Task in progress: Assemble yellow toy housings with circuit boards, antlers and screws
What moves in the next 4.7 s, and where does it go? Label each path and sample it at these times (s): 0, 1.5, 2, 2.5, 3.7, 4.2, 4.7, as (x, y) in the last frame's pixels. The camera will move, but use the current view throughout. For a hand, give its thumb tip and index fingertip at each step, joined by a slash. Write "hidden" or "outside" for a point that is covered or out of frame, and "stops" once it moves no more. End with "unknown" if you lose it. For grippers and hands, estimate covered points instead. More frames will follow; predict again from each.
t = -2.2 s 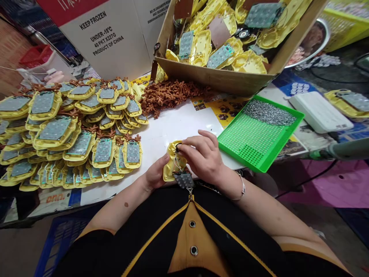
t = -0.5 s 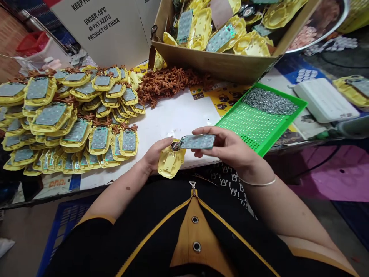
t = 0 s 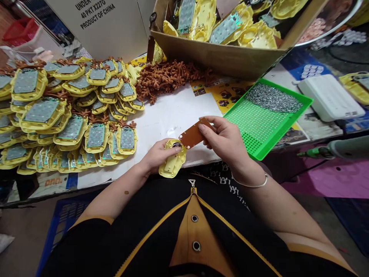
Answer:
yellow toy housing: (172, 159) (177, 159) (178, 161) (178, 160) (176, 153) (176, 153) (174, 151)
circuit board with grey keypad: (195, 134) (202, 149) (206, 151) (197, 148) (188, 150) (183, 149) (180, 150)
left hand: (185, 149)/(181, 146) (186, 150)/(184, 142) (186, 151)/(184, 145) (184, 149)/(183, 142) (177, 139)/(177, 136) (178, 148)/(179, 136) (177, 146)/(176, 134)
right hand: (197, 125)/(196, 124) (201, 146)/(197, 139) (206, 147)/(202, 142) (198, 143)/(197, 136) (187, 149)/(191, 140) (183, 148)/(187, 140) (179, 150)/(184, 141)

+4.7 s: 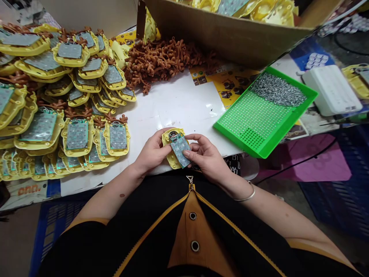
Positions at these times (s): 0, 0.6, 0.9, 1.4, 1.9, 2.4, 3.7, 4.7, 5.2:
circuit board with grey keypad: (181, 150) (180, 149) (180, 149) (180, 150) (177, 150) (181, 155) (174, 153) stops
left hand: (177, 145)/(175, 130) (176, 144)/(173, 128) (177, 144)/(174, 128) (176, 156)/(178, 128) (180, 146)/(178, 132) (183, 151)/(183, 138) (176, 148)/(176, 138) (175, 145)/(175, 133) (175, 148)/(175, 133)
right hand: (182, 151)/(185, 140) (181, 150)/(183, 139) (181, 151)/(183, 139) (181, 152)/(183, 140) (180, 152)/(180, 140) (181, 146)/(174, 137) (177, 168)/(168, 133) (173, 162)/(173, 133) (175, 164)/(172, 134)

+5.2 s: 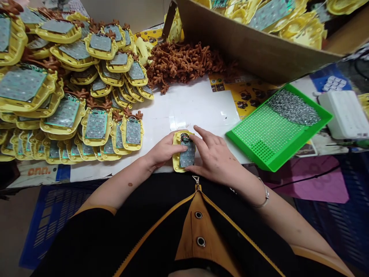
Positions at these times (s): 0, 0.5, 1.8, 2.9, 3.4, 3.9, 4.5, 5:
yellow toy housing: (183, 151) (183, 151) (181, 147) (177, 146) (180, 153) stops
circuit board with grey keypad: (187, 153) (187, 154) (185, 149) (185, 146) (205, 134) (202, 124) (198, 129) (198, 130)
left hand: (189, 149)/(190, 135) (194, 149)/(194, 136) (189, 142)/(184, 127) (186, 131)/(183, 128) (190, 131)/(191, 135) (194, 139)/(192, 141) (189, 145)/(189, 136) (194, 153)/(188, 130)
right hand: (185, 165)/(187, 135) (185, 165)/(187, 136) (183, 161)/(186, 132) (188, 159)/(182, 142) (216, 130)/(214, 119) (207, 118)/(204, 113) (204, 128)/(200, 118) (204, 132)/(203, 120)

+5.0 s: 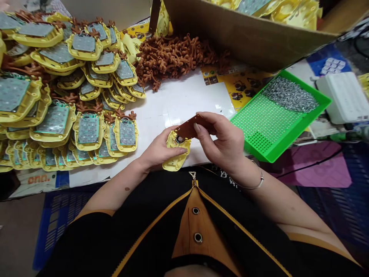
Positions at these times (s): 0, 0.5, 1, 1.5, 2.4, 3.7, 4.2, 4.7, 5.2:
yellow toy housing: (176, 152) (178, 151) (177, 152) (179, 147) (183, 152) (181, 148) (179, 149) (181, 147) (181, 145)
circuit board with grey keypad: (190, 128) (194, 126) (194, 129) (188, 139) (207, 127) (183, 150) (182, 147) (196, 134) (184, 146)
left hand: (189, 151)/(182, 128) (188, 138)/(185, 135) (184, 140)/(184, 135) (183, 138)/(183, 134) (189, 148)/(189, 133) (185, 141)/(183, 134) (183, 140)/(183, 136) (182, 138)/(185, 135) (184, 137)/(185, 130)
right hand: (197, 128)/(193, 117) (202, 127)/(196, 115) (201, 131)/(198, 121) (196, 150)/(188, 145) (208, 124)/(210, 116) (187, 162)/(182, 160) (189, 155)/(184, 155) (196, 138)/(195, 138) (189, 157)/(182, 158)

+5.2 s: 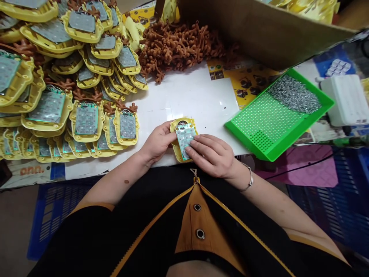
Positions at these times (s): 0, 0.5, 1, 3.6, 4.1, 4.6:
yellow toy housing: (183, 140) (182, 141) (182, 141) (229, 145) stops
circuit board with grey keypad: (186, 141) (185, 141) (184, 144) (229, 147) stops
electric screwdriver: (360, 152) (360, 152) hidden outside outside outside
left hand: (188, 132)/(188, 125) (180, 137)/(184, 128) (186, 136)/(186, 129) (245, 149)/(232, 134) (245, 146)/(230, 134) (245, 146)/(230, 134)
right hand: (191, 153)/(184, 153) (190, 153)/(183, 152) (179, 168)/(178, 144) unknown

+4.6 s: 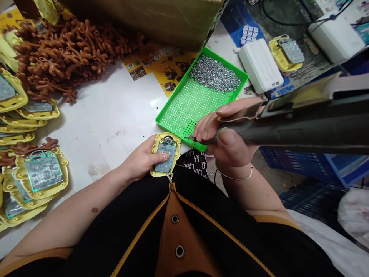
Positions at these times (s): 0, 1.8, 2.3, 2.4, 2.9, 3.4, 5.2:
yellow toy housing: (165, 155) (163, 158) (159, 155) (159, 155) (159, 155) (144, 149) (90, 167)
circuit board with grey keypad: (165, 157) (164, 159) (159, 156) (159, 157) (159, 156) (145, 150) (90, 168)
left hand: (174, 156)/(169, 140) (173, 159)/(170, 145) (168, 156)/(162, 142) (169, 155)/(163, 141) (167, 156)/(161, 142) (152, 147)/(145, 134) (87, 165)/(90, 148)
right hand: (219, 137)/(214, 108) (171, 172)/(174, 141) (213, 135)/(224, 116) (209, 133)/(224, 113) (203, 132)/(212, 115) (178, 199)/(177, 169) (72, 151)/(72, 137)

